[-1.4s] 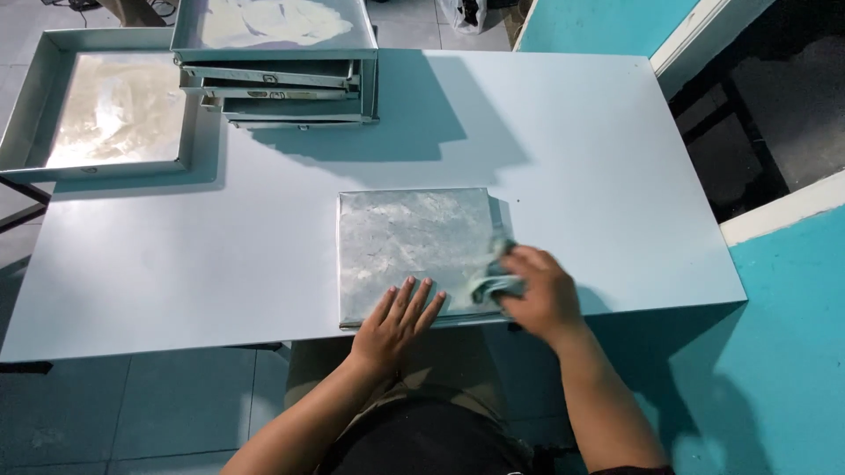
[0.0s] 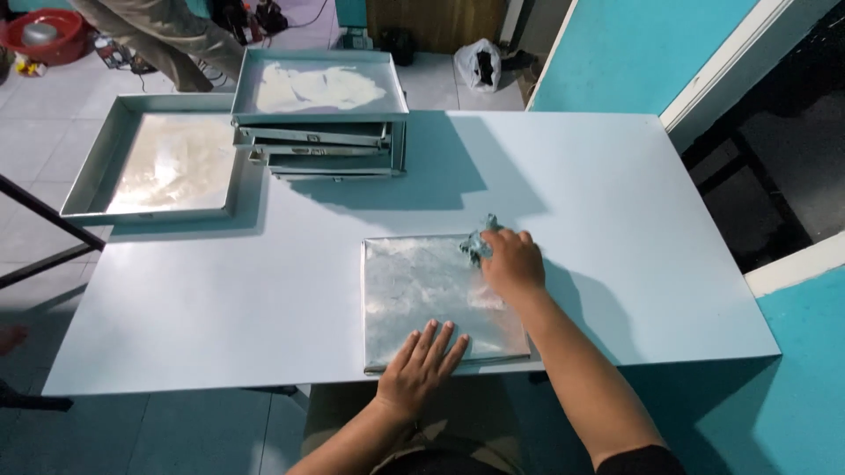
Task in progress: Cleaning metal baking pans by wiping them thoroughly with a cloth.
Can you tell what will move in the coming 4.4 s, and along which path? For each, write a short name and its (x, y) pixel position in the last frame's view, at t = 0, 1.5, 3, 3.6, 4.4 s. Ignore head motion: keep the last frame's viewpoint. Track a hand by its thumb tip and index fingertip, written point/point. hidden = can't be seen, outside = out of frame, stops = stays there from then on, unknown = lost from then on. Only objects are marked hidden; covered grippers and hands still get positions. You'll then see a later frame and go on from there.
crumpled blue-green cloth: (479, 243) (489, 303) (460, 275) (487, 259) (496, 272)
left hand: (449, 350)/(466, 339) (413, 333)/(397, 291) (392, 307)/(369, 282) stops
right hand: (485, 259)/(483, 239) (496, 321)/(490, 295) (483, 292)/(470, 269) (497, 278)/(492, 260) (508, 290)/(500, 269)

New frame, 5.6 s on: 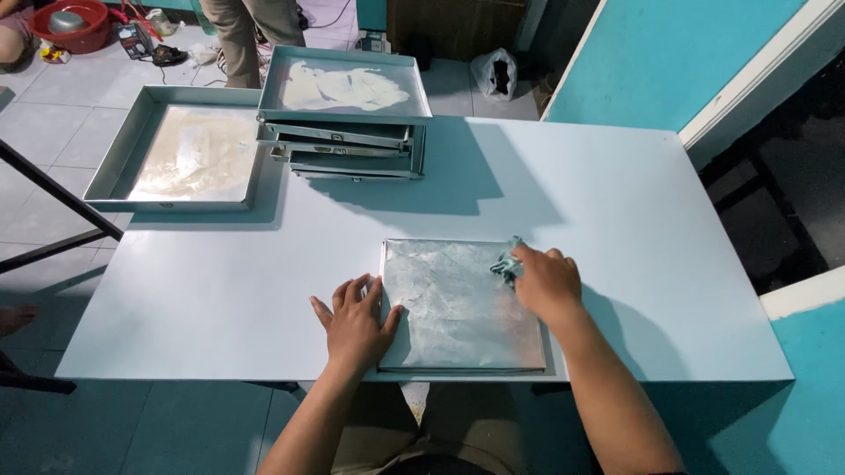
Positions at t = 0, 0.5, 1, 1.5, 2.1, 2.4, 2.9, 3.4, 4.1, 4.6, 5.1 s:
crumpled blue-green cloth: (508, 264) (456, 305) (451, 273) (501, 247) (464, 256) (464, 258) (487, 251) (391, 270) (397, 255) (435, 246) (433, 266)
right hand: (523, 283)/(513, 262) (481, 319)/(457, 295) (470, 285)/(462, 270) (514, 262)/(511, 248) (488, 274)/(473, 254) (483, 275)/(476, 258) (500, 264)/(490, 246) (415, 276)/(394, 265) (412, 266)/(402, 260) (451, 253)/(441, 239) (455, 283)/(439, 261)

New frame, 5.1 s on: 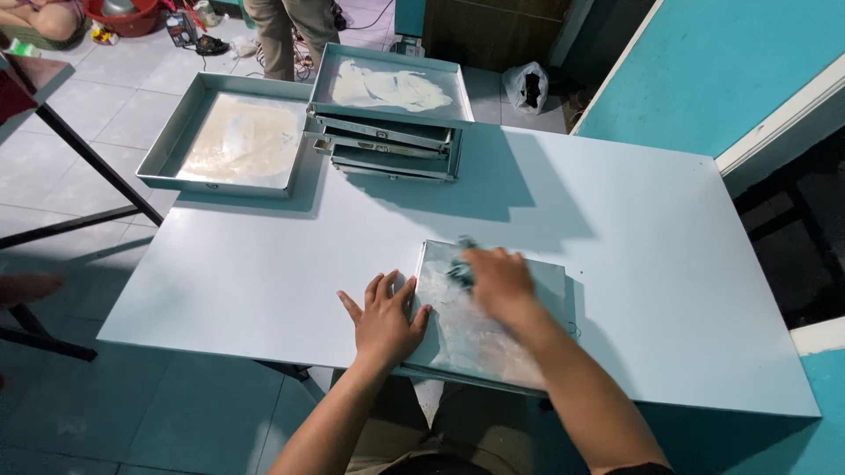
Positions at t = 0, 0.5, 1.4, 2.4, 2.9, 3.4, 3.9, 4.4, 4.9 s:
crumpled blue-green cloth: (461, 268) (435, 279) (429, 292) (443, 294) (505, 282) (463, 276) (461, 286) (521, 304) (451, 301)
right hand: (481, 287)/(467, 264) (455, 285)/(442, 276) (462, 306)/(428, 295) (473, 309)/(438, 298) (524, 296)/(506, 277) (484, 292)/(460, 273) (481, 301)/(456, 282) (541, 323)/(516, 300) (474, 322)/(450, 303)

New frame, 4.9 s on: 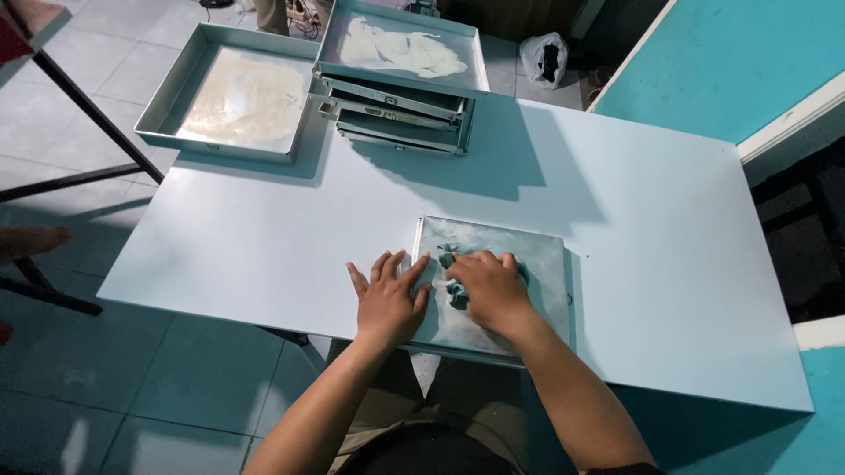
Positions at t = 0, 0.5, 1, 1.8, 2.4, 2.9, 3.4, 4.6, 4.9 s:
crumpled blue-green cloth: (454, 277) (461, 279) (438, 284) (452, 293) (459, 295) (517, 269) (473, 296) (546, 307) (452, 304)
square metal baking pan: (488, 288) (491, 291) (498, 293) (509, 289) stops
left hand: (428, 288)/(424, 257) (455, 343)/(408, 255) (456, 345)/(421, 262) (461, 337)/(431, 277) (425, 317)/(426, 281) (428, 317)/(427, 282) (429, 318)/(425, 286) (428, 317)/(418, 283) (423, 322)/(418, 281)
right hand: (476, 299)/(454, 279) (466, 299)/(453, 258) (435, 300)/(434, 271) (459, 315)/(437, 296) (469, 314)/(442, 299) (524, 287)/(508, 266) (482, 322)/(457, 299) (547, 334)/(532, 309) (453, 332)/(433, 313)

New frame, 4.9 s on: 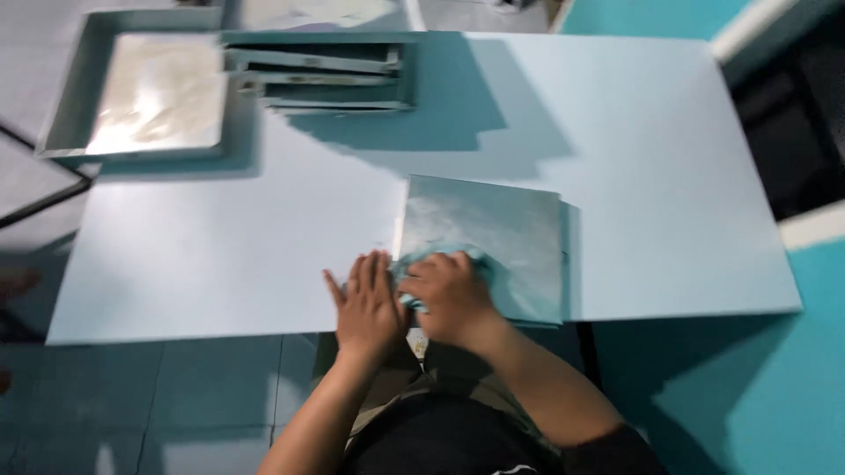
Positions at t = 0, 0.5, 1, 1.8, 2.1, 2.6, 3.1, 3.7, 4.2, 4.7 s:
crumpled blue-green cloth: (422, 274) (540, 282) (457, 271) (478, 265) (463, 267) (484, 221) (494, 227) (419, 287) (422, 288) (439, 289)
left hand: (398, 297)/(385, 257) (396, 299)/(395, 253) (399, 302)/(398, 255) (400, 300)/(402, 256) (399, 298)/(400, 255) (403, 296)/(402, 254) (420, 308)/(401, 256) (429, 329)/(388, 255) (390, 275)/(400, 236) (426, 219)/(427, 205)
right hand: (429, 302)/(405, 288) (534, 310)/(520, 294) (448, 308)/(437, 285) (476, 302)/(460, 281) (460, 299)/(444, 274) (475, 253)/(469, 221) (491, 257)/(482, 221) (423, 324)/(401, 297) (425, 331)/(413, 302) (429, 324)/(421, 308)

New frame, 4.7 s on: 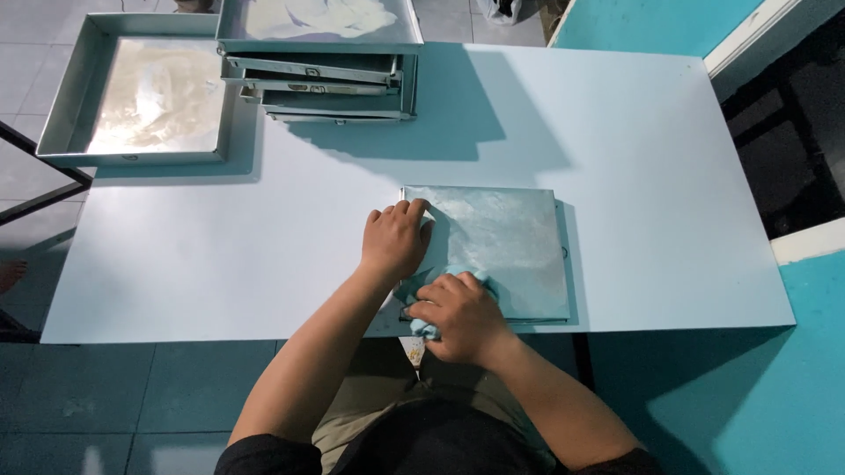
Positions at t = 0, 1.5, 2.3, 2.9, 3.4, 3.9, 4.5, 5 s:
crumpled blue-green cloth: (436, 297) (489, 277) (485, 259) (539, 252) (444, 278) (474, 250) (527, 226) (521, 227)
left hand: (424, 226)/(425, 213) (420, 231)/(424, 216) (419, 229)/(424, 215) (415, 229)/(418, 215) (412, 225)/(418, 211) (412, 224)/(418, 209) (414, 226)/(415, 209) (444, 344)/(443, 307)
right hand: (425, 332)/(416, 315) (493, 298)/(479, 286) (487, 280)/(477, 260) (537, 276)/(527, 256) (450, 298)/(440, 272) (476, 273)/(468, 244) (530, 247)/(523, 219) (520, 250)/(516, 219)

